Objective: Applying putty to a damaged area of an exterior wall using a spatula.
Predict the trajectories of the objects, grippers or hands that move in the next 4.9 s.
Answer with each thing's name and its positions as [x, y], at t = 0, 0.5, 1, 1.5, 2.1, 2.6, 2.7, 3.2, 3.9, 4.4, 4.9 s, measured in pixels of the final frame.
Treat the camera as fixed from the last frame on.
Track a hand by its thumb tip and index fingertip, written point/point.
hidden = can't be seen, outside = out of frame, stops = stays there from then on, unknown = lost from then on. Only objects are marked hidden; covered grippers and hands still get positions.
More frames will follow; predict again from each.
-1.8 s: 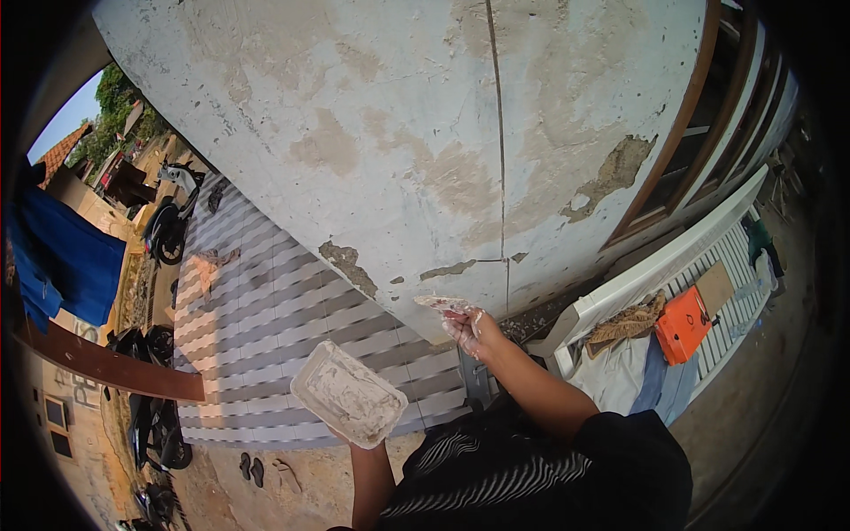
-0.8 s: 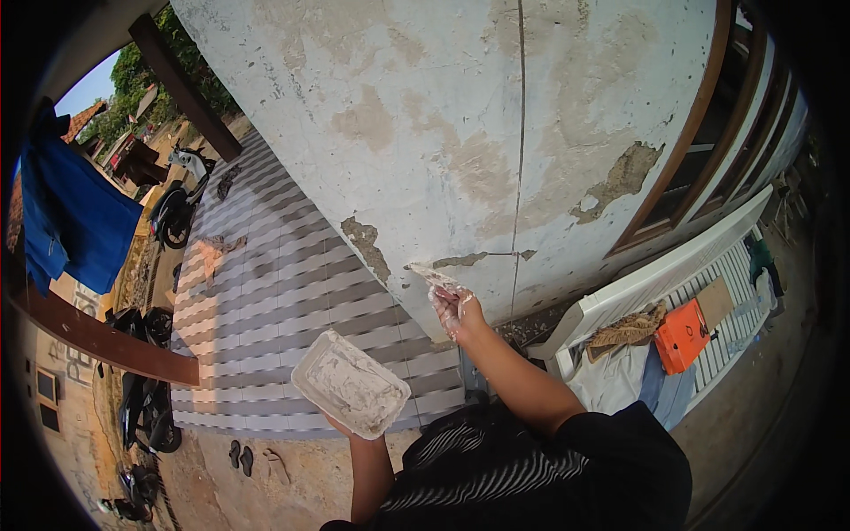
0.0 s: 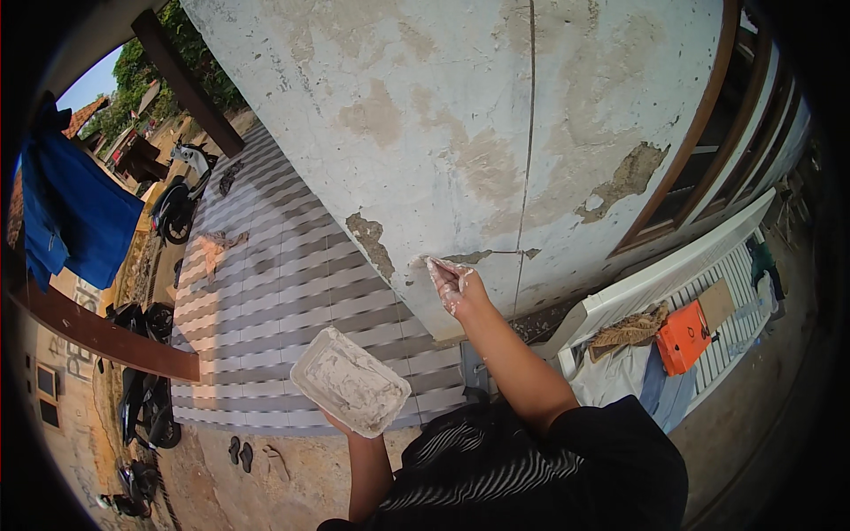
red putty spatula: [445, 267] [435, 293] [434, 269] [428, 297] [394, 289] [419, 307] [419, 287] [425, 259] [442, 265] [437, 292] [437, 249]
left hand: [314, 388]/[328, 358] [312, 393]/[326, 363] [308, 389]/[322, 358] [314, 391]/[328, 361] [310, 392]/[323, 361] [308, 399]/[320, 368] [308, 400]/[319, 369] [307, 403]/[318, 373] [306, 393]/[318, 362] [312, 394]/[324, 364] [313, 395]/[326, 365]
right hand: [449, 264]/[437, 259] [446, 297]/[434, 293] [438, 264]/[433, 261] [439, 299]/[429, 293] [390, 285]/[386, 282] [413, 309]/[406, 304] [414, 290]/[408, 283] [436, 263]/[425, 257] [441, 258]/[431, 256] [443, 288]/[432, 283] [445, 259]/[436, 250]

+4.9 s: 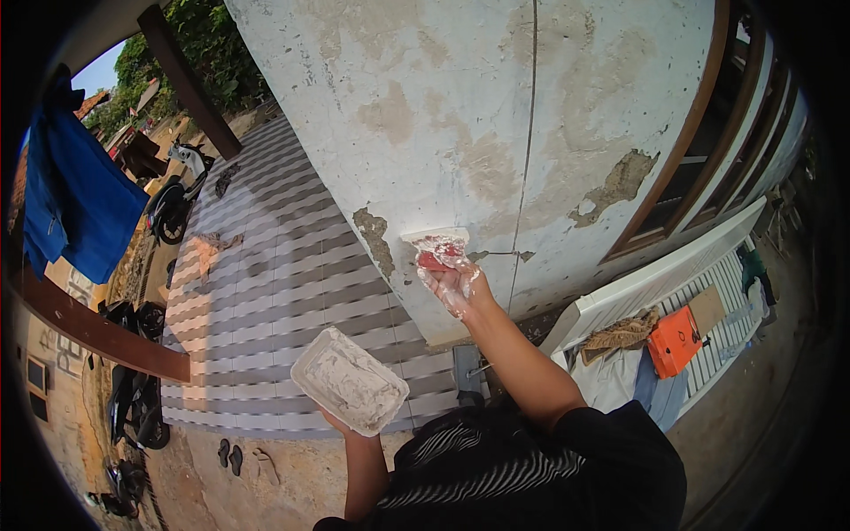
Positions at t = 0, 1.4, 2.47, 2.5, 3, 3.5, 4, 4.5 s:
plastic tray of putty: [349, 381] [344, 378] [360, 364] [360, 364] [356, 361] [358, 354] [363, 357] hidden
red putty spatula: [438, 247] [449, 272] [477, 233] [477, 239] [479, 270] [504, 231] [496, 279] [484, 256]
left hand: [312, 389]/[327, 359] [309, 384]/[323, 353] [324, 367]/[341, 338] [324, 367]/[341, 338] [319, 365]/[336, 335] [323, 357]/[340, 329] [327, 359]/[346, 330] unknown
right hand: [446, 257]/[437, 249] [456, 265]/[448, 267] [497, 247]/[484, 238] [496, 251]/[481, 243] [492, 262]/[482, 263] [519, 230]/[504, 227] [503, 275]/[493, 272] [486, 254]/[480, 252]

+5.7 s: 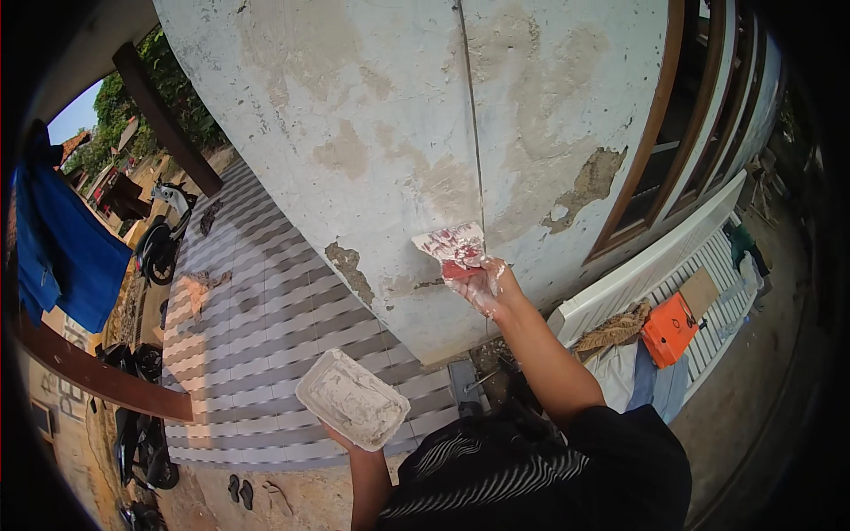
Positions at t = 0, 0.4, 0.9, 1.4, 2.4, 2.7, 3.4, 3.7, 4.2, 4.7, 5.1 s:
plastic tray of putty: [352, 400] [362, 393] [360, 394] [361, 399] [365, 397] [360, 397] [365, 396] [367, 390] [379, 373] [358, 376] [352, 376]
red putty spatula: [453, 248] [446, 279] [453, 319] [449, 284] [476, 329] [454, 317] [454, 309] [470, 338] [449, 317] [442, 296] [431, 257]
left hand: [316, 403]/[330, 374] [323, 397]/[340, 366] [322, 400]/[337, 367] [323, 402]/[341, 372] [326, 398]/[344, 371] [323, 398]/[340, 370] [330, 398]/[348, 372] [330, 391]/[348, 363] [338, 375]/[358, 343] [317, 380]/[335, 346] [313, 383]/[327, 350]
right hand: [474, 254]/[458, 250] [470, 291]/[459, 275] [463, 317]/[458, 307] [455, 283]/[460, 275] [481, 328]/[489, 325] [461, 320]/[471, 311] [465, 311]/[471, 310] [479, 340]/[483, 332] [482, 330]/[479, 319] [453, 303]/[452, 284] [432, 259]/[431, 248]

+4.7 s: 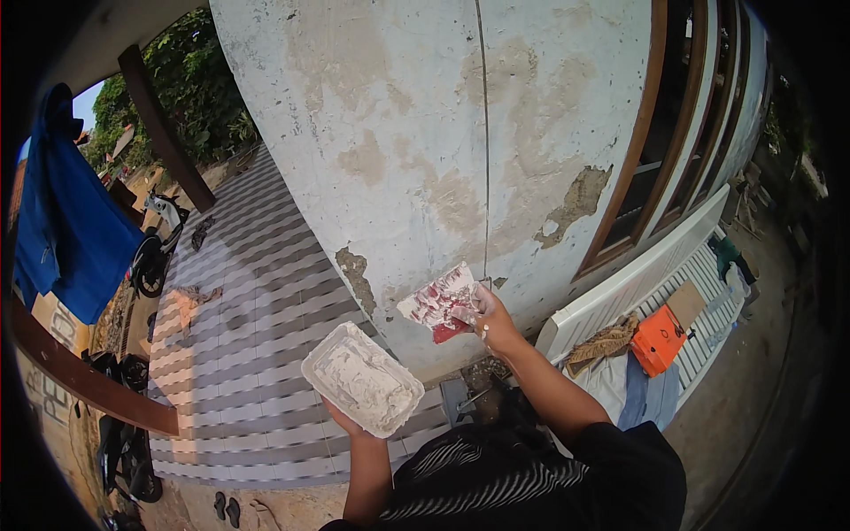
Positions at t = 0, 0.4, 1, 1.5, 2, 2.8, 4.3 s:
plastic tray of putty: [361, 380] [355, 381] [342, 383] [342, 386] [348, 396] [363, 385] [349, 387]
red putty spatula: [444, 301] [433, 266] [388, 245] [394, 253] [426, 289] [396, 230] [434, 255]
left hand: [321, 383]/[339, 350] [316, 387]/[331, 355] [305, 388]/[319, 356] [304, 391]/[321, 361] [309, 402]/[324, 370] [322, 386]/[341, 356] [311, 392]/[326, 359]
right hand: [454, 308]/[452, 291] [435, 266]/[432, 258] [390, 244]/[407, 237] [396, 250]/[411, 251] [433, 290]/[437, 283] [392, 224]/[414, 229] [449, 257]/[448, 246]

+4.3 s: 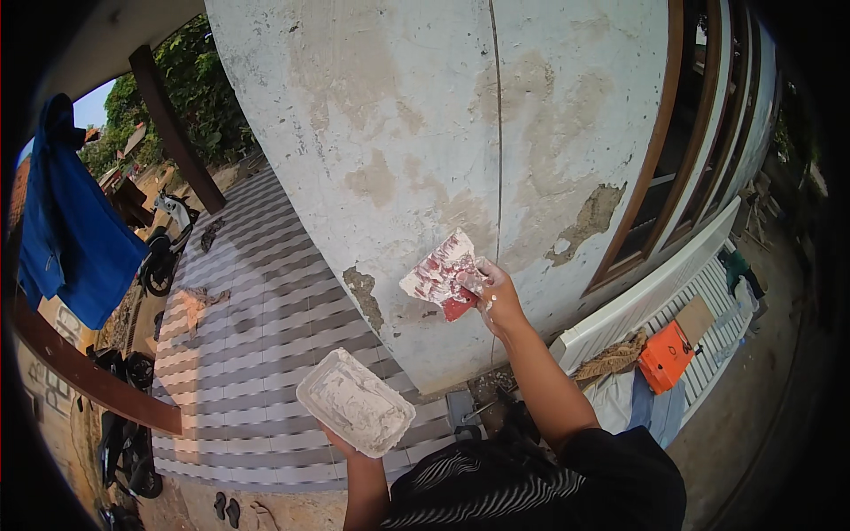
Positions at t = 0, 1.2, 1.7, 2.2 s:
plastic tray of putty: [355, 402] [366, 387] [371, 391] [360, 397]
red putty spatula: [445, 273] [463, 178] [515, 214] [441, 111]
left hand: [316, 406]/[333, 374] [327, 387]/[347, 357] [330, 391]/[350, 360] [321, 398]/[339, 366]
right hand: [460, 277]/[460, 264] [476, 174]/[487, 182] [521, 209]/[527, 216] [429, 146]/[422, 125]

